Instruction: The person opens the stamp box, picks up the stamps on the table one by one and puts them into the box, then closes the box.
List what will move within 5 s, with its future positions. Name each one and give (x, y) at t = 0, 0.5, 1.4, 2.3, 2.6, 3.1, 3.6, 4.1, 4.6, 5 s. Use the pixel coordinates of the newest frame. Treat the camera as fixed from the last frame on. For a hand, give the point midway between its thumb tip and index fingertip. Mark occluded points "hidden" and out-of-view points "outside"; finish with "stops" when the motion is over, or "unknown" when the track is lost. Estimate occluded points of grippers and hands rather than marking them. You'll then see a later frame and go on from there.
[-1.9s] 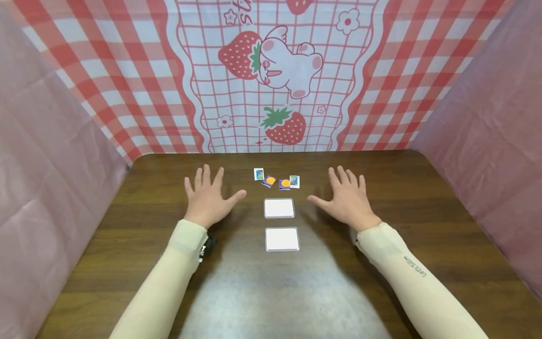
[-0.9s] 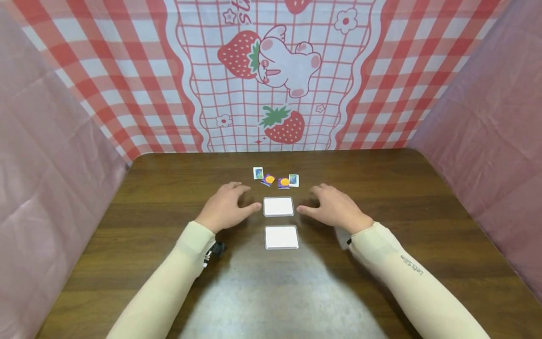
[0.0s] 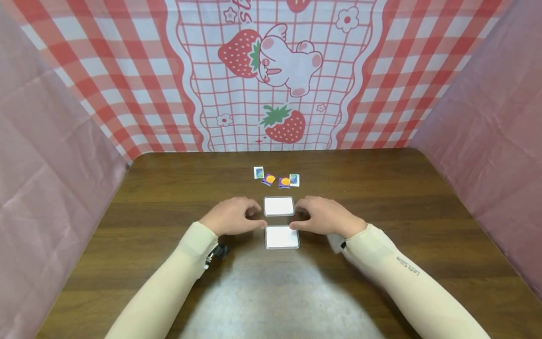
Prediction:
clear plastic lid: (282, 236) (282, 236) (282, 236) (280, 229) (280, 229) (280, 228) (281, 226) (286, 221) (299, 205) (307, 197)
left hand: (268, 217) (271, 228) (274, 238) (272, 231) stops
right hand: (298, 221) (296, 227) (293, 238) (293, 231) (293, 229) (294, 229) (294, 228) (299, 221) (311, 207) (319, 200)

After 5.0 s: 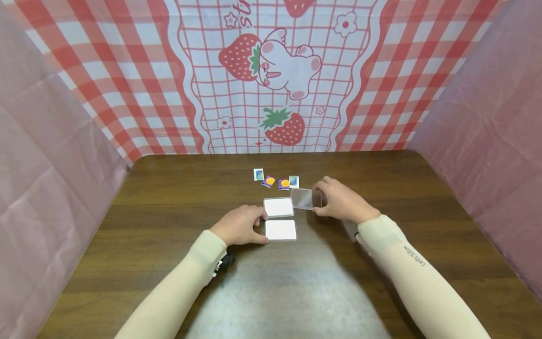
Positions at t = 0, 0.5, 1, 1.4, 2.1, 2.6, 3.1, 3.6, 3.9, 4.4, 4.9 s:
clear plastic lid: (307, 199) (314, 197) (317, 199) (319, 201) (318, 202) (318, 201) (318, 201) (318, 201) (318, 201) hidden hidden
left hand: (273, 232) (273, 231) (273, 231) (273, 231) (273, 231) (273, 231) (273, 231) (273, 231) (272, 231) (266, 210) (270, 208)
right hand: (319, 201) (326, 199) (328, 201) (330, 202) (328, 201) (307, 218) (300, 230) (300, 230) (300, 230) (304, 210) (294, 204)

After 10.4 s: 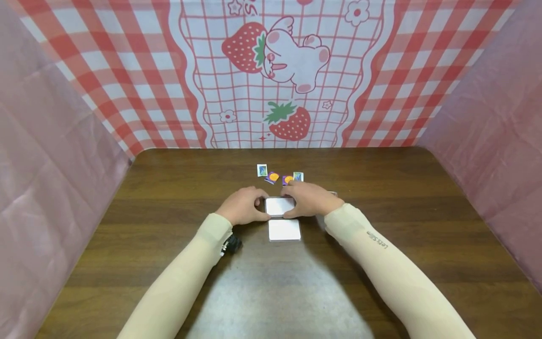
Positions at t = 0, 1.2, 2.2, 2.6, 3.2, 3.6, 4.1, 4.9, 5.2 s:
clear plastic lid: (280, 205) (281, 206) (281, 207) (281, 207) (281, 206) (281, 205) (291, 198) (323, 208) (325, 218)
right hand: (288, 208) (291, 209) (291, 209) (291, 210) (291, 209) (291, 210) (300, 202) (333, 212) (335, 220)

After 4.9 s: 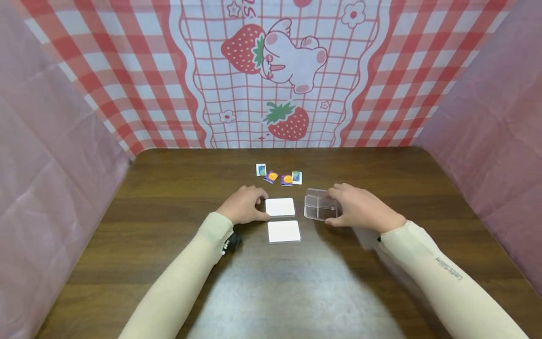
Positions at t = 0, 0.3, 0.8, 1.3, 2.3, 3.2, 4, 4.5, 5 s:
clear plastic lid: (321, 207) (323, 216) (324, 224) stops
left hand: (274, 208) (272, 209) (272, 211) (271, 210) (273, 226) stops
right hand: (331, 211) (333, 218) (334, 226) (334, 228) (332, 203) (327, 197) (323, 190) (314, 178) (302, 181)

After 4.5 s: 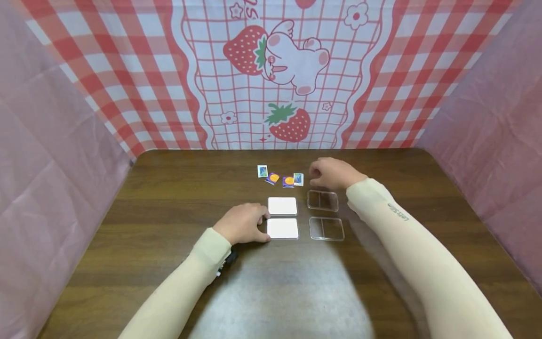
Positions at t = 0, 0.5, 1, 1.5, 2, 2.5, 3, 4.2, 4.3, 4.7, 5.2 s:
white-bordered blue-green stamp: (298, 179) (298, 179) (300, 182) (301, 183) (302, 185) (303, 180) (303, 180) (290, 226) stops
right hand: (315, 180) (303, 183) (305, 186) (305, 182) (307, 184) (306, 180) (309, 180) (293, 222) stops

